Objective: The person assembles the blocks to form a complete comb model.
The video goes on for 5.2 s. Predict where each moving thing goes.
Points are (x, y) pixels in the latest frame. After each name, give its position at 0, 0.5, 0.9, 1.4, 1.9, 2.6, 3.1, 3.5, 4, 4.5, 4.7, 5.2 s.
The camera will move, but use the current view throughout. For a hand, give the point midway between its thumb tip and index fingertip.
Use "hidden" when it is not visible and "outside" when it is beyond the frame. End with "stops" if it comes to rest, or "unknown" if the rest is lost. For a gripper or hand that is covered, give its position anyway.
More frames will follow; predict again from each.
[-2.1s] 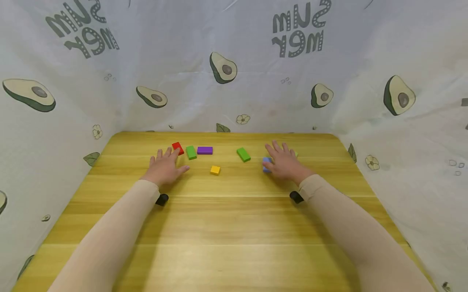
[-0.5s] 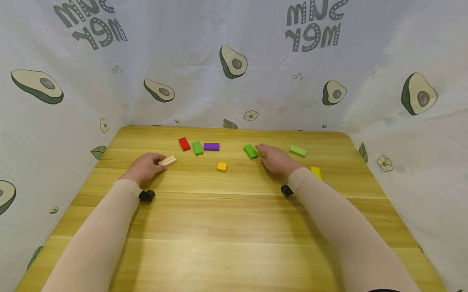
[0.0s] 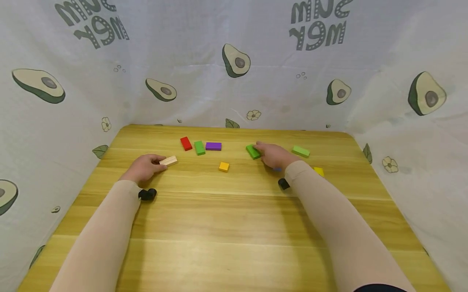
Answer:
green rectangular block: (253, 152) (255, 153) (256, 150) (242, 145) stops
right hand: (265, 151) (264, 151) (264, 151) (252, 146) (250, 148) (250, 147) (257, 148) (275, 155) (288, 164) stops

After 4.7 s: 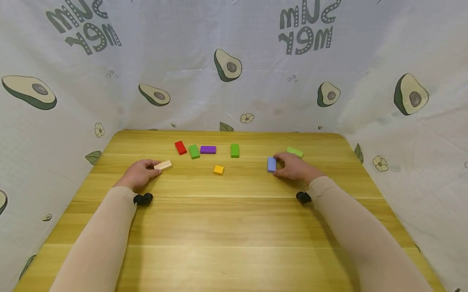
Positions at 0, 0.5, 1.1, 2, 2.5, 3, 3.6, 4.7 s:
light blue block: (271, 165) (272, 164) (272, 165) (240, 164) (236, 165) stops
right hand: (283, 165) (283, 165) (282, 165) (251, 165) (246, 166) stops

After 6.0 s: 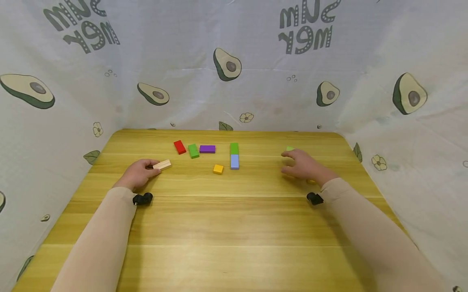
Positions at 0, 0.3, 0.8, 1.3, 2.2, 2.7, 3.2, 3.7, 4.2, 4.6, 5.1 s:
pale natural wood block: (162, 165) (162, 165) (162, 165) (162, 165) (162, 166) (160, 167) (159, 169) (159, 170) (166, 171) (190, 176) (221, 188)
right hand: (290, 163) (302, 168) (308, 172) (317, 174) stops

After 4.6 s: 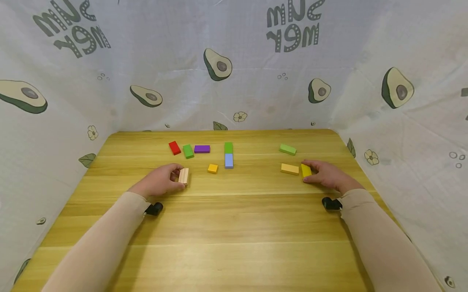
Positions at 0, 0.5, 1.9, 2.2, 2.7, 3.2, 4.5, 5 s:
pale natural wood block: (184, 176) (214, 186) (228, 178) (228, 176) stops
left hand: (192, 179) (223, 189) (237, 180) (236, 178) (237, 177) (237, 177) (235, 175) (223, 168)

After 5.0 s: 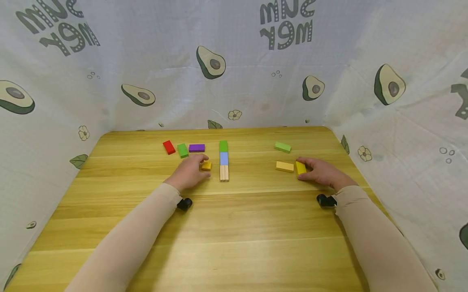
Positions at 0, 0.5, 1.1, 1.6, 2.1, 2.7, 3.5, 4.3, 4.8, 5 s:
small orange square block: (207, 166) (207, 166) (207, 166) (207, 166) (207, 166) (205, 166) (208, 177) (219, 191) (221, 186) (221, 185)
left hand: (218, 167) (213, 166) (214, 166) (213, 166) (213, 167) (211, 167) (215, 179) (226, 193) (228, 189) (228, 188)

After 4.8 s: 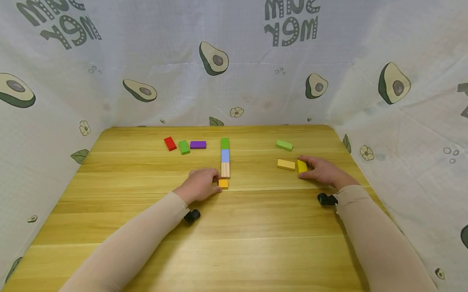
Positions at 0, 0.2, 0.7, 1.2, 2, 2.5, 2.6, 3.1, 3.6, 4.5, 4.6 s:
left hand: (229, 187) (230, 186) (229, 185) (230, 185) (229, 185) (229, 185) (229, 185) (230, 186) (230, 186) (214, 164) (211, 159)

